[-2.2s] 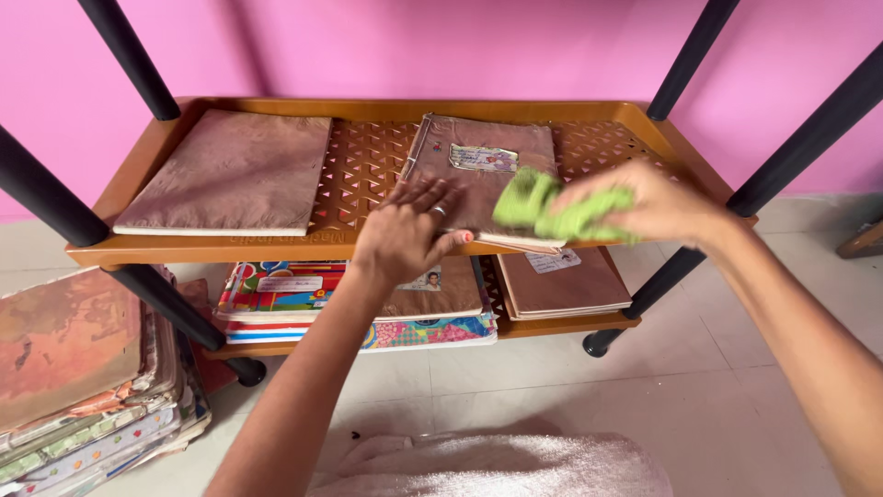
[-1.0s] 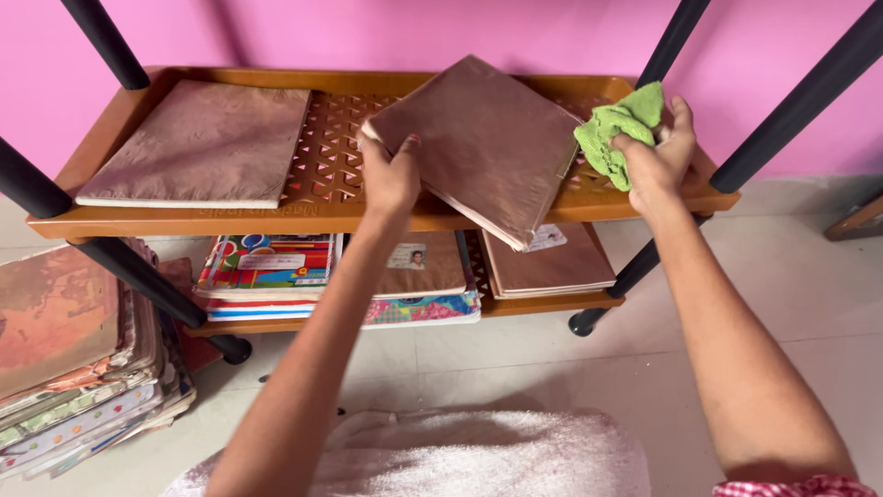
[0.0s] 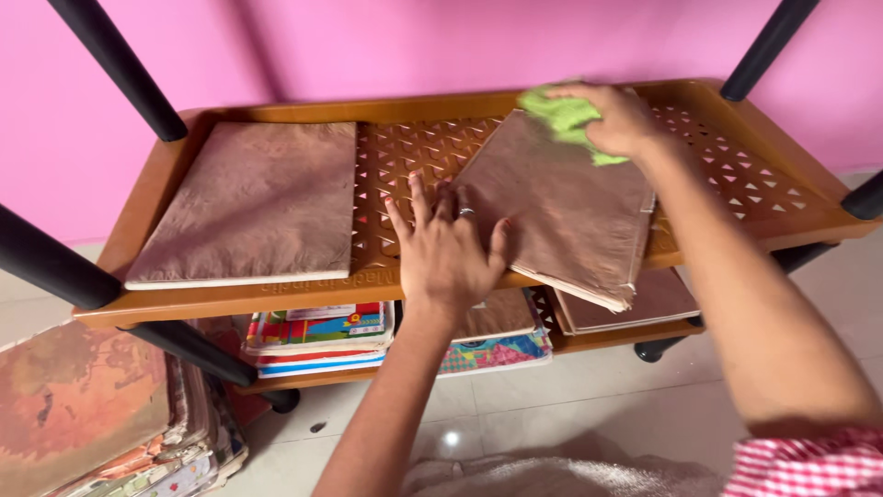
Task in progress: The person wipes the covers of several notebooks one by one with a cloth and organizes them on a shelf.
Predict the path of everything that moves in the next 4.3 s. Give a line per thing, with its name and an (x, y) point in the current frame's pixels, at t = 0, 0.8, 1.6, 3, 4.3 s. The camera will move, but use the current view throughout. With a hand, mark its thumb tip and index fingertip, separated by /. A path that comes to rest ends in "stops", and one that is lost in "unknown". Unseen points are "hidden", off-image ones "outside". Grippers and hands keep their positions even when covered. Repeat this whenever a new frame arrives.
green cleaning cloth: (570, 119) (482, 167) (614, 146) (660, 135) (785, 113)
worn brown paper-covered notebook: (559, 197) (572, 189) (548, 190) (557, 199) (548, 164)
left hand: (501, 222)/(455, 189) (499, 217)/(444, 180) (477, 215)/(437, 176) (512, 222)/(457, 229) (678, 189)/(678, 180)
right hand: (581, 146)/(537, 113) (528, 213)/(468, 186) (660, 180)/(625, 145) (681, 164)/(665, 121) (770, 144)/(815, 96)

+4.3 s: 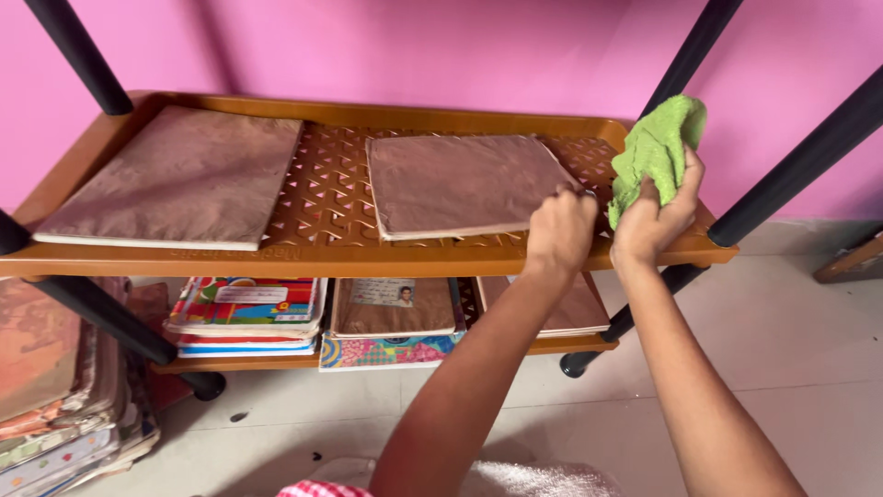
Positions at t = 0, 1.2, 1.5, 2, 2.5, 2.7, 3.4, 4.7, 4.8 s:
green cleaning cloth: (655, 155) (648, 156) (642, 158) (396, 198) (581, 170) (578, 111) (406, 163) (534, 117) (569, 115)
worn brown paper-covered notebook: (469, 184) (476, 181) (477, 182) (481, 177) (463, 180) (463, 185) (492, 185) (468, 170) (471, 170)
left hand: (578, 215)/(580, 207) (501, 230)/(487, 216) (468, 242)/(450, 213) (438, 239)/(410, 208) (437, 222)/(404, 202) (415, 183)/(403, 201) (412, 185)/(404, 193) (424, 181)/(414, 189) (425, 180)/(414, 190)
right hand: (646, 180)/(676, 142) (639, 183)/(663, 141) (637, 182)/(657, 143) (470, 234)/(419, 196) (621, 211)/(593, 169) (580, 189)/(559, 129) (472, 195)/(421, 187) (542, 176)/(540, 116) (546, 167)/(548, 107)

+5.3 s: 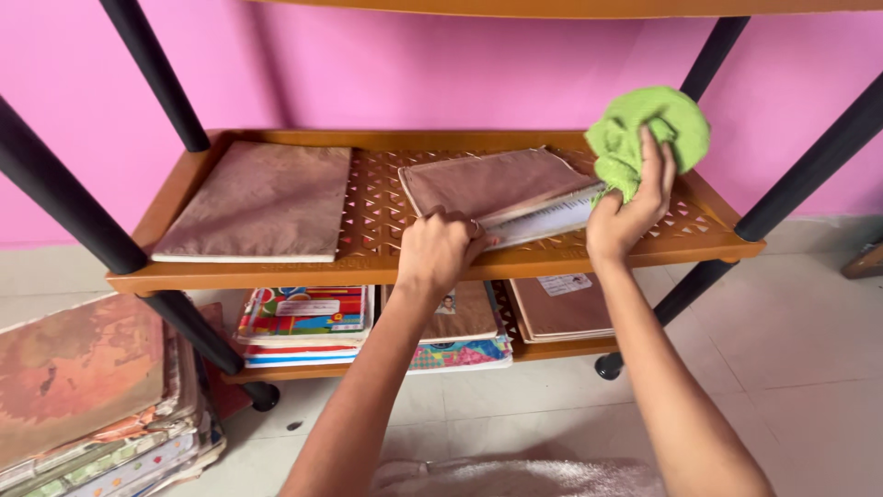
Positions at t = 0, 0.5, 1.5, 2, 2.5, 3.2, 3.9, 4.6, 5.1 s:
green cleaning cloth: (646, 135) (497, 175) (614, 168) (644, 179) (659, 189) stops
worn brown paper-covered notebook: (499, 192) (511, 207) (510, 198) (506, 189) (500, 190) (496, 193) (492, 197) stops
left hand: (492, 243)/(477, 240) (500, 263)/(449, 195) (494, 252)/(479, 214) (429, 238)/(440, 194) (425, 218)/(421, 215) (507, 170)/(446, 165) (502, 186)/(501, 189) (505, 190)/(491, 192) (492, 191)/(488, 184)
right hand: (627, 187)/(643, 124) (537, 216)/(497, 190) (635, 215)/(616, 188) (640, 209)/(624, 186) (595, 223)/(597, 217) (552, 212)/(563, 189) (549, 221)/(546, 216) (581, 205)/(577, 200) (569, 206)/(557, 198)

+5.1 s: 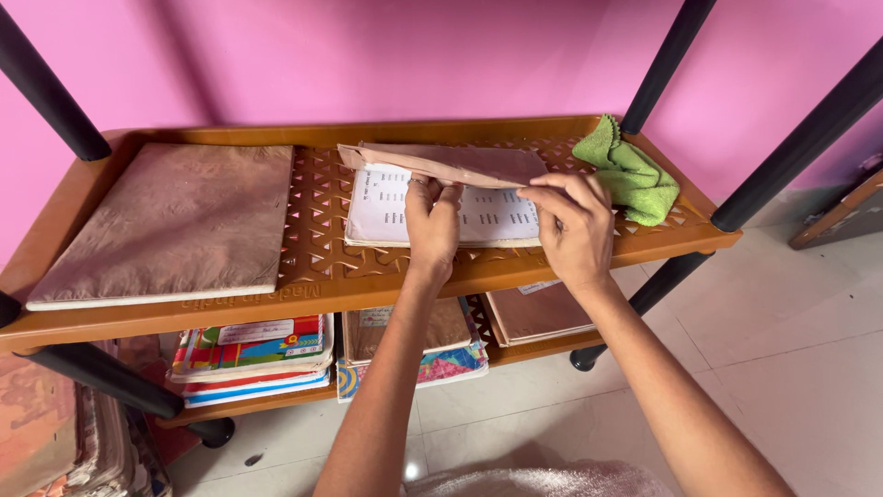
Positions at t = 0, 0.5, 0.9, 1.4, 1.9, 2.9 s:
left hand: (454, 184)/(449, 177) (460, 183)/(426, 166) (472, 220)/(453, 171) (479, 220)/(493, 211) (476, 221)/(488, 216) (467, 224)/(484, 215)
right hand: (540, 196)/(526, 189) (536, 199)/(536, 191) (534, 199)/(537, 196) (549, 221)/(547, 208) (553, 193)/(555, 180) (568, 214)/(565, 213)

